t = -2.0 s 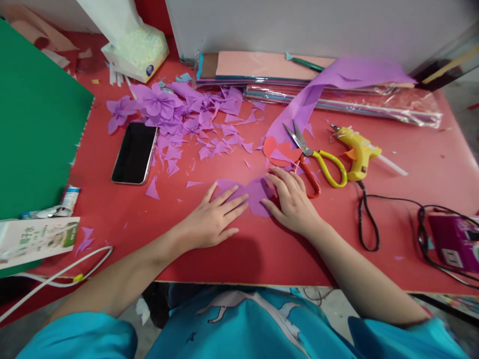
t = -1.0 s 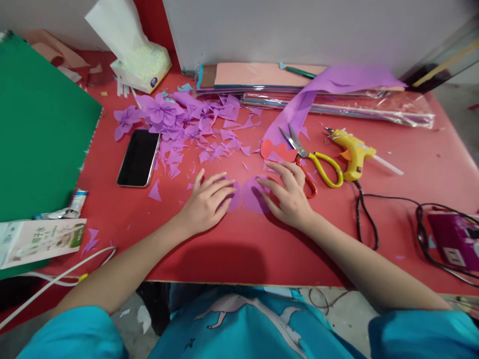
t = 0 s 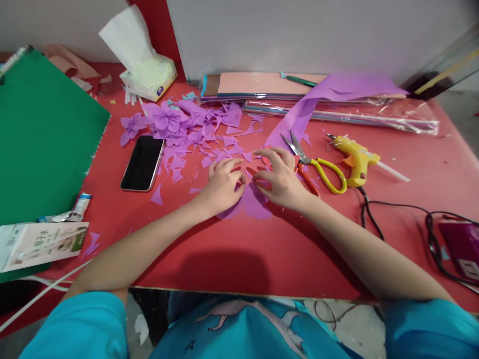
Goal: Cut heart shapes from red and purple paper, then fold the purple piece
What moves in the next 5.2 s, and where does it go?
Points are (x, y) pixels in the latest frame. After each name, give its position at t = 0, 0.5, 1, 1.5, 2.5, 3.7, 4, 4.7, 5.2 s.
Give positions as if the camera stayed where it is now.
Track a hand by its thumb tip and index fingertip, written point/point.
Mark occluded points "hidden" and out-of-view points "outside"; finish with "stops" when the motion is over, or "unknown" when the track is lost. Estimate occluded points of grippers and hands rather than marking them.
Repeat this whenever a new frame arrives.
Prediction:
right hand: (256, 181)/(254, 181) (252, 184)/(251, 186) (254, 182)/(251, 185) (254, 181)/(251, 185) (261, 177)/(257, 178) (264, 174)/(261, 179) (264, 174)/(261, 179) (254, 182)/(252, 183) (255, 181)/(252, 184)

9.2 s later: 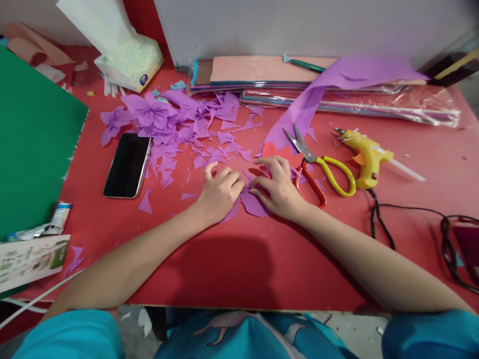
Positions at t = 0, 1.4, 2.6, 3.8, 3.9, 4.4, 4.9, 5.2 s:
purple paper heart-shaped cutout: (246, 199) (245, 200) (243, 199) (243, 195) (244, 191) (244, 188) (244, 188) (243, 193)
right hand: (251, 187)/(252, 188) (251, 187)/(251, 185) (246, 189)/(248, 192) (254, 183)/(253, 179) (258, 178)/(261, 163) (264, 173)/(266, 156) (258, 180)/(261, 163) (254, 184)/(253, 181)

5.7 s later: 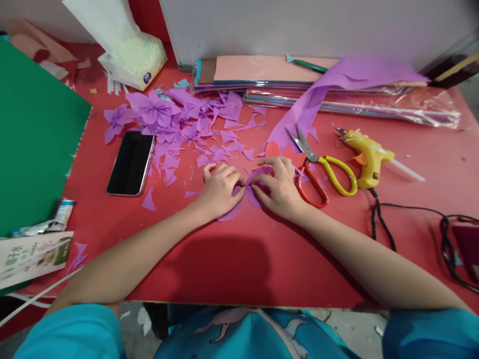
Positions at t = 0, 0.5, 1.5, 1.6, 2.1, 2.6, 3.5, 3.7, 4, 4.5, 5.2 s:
right hand: (253, 183)/(252, 184) (253, 184)/(250, 184) (249, 183)/(250, 185) (251, 181)/(251, 181) (263, 171)/(269, 159) (263, 173)/(265, 162) (250, 184)/(255, 182) (249, 188)/(249, 188) (248, 187)/(249, 188) (248, 183)/(245, 185) (248, 182)/(245, 185)

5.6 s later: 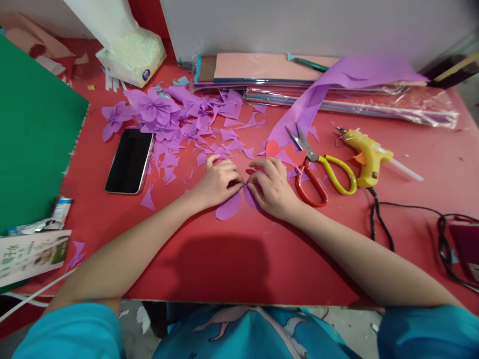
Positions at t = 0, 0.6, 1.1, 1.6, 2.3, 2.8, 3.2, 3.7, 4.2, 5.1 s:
purple paper heart-shaped cutout: (244, 192) (247, 181) (248, 184) (246, 190) (249, 184) (248, 182) (246, 187) stops
left hand: (244, 183)/(241, 187) (241, 172)/(240, 175) (240, 177)/(240, 182) (243, 183)/(241, 187) (243, 176)/(242, 181) (240, 176)/(240, 180) (241, 181)/(240, 185) stops
right hand: (250, 182)/(247, 183) (265, 170)/(272, 159) (266, 171)/(269, 165) (253, 186)/(252, 187) (256, 178)/(264, 161) (269, 169)/(276, 156) (256, 181)/(256, 182) (256, 180)/(257, 182) (251, 186)/(248, 186) (248, 184)/(249, 186)

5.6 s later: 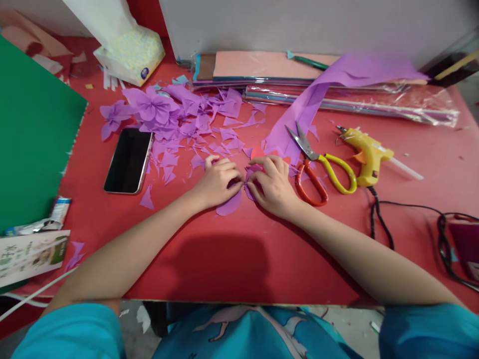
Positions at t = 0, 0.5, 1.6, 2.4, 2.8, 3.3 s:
left hand: (243, 181)/(240, 184) (243, 182)/(242, 183) (245, 187)/(242, 185) (242, 176)/(240, 178) (240, 171)/(238, 175) (239, 179)/(237, 183)
right hand: (248, 181)/(249, 182) (248, 184)/(247, 185) (247, 182)/(247, 183) (259, 172)/(266, 158) (265, 168)/(269, 158) (258, 176)/(260, 175)

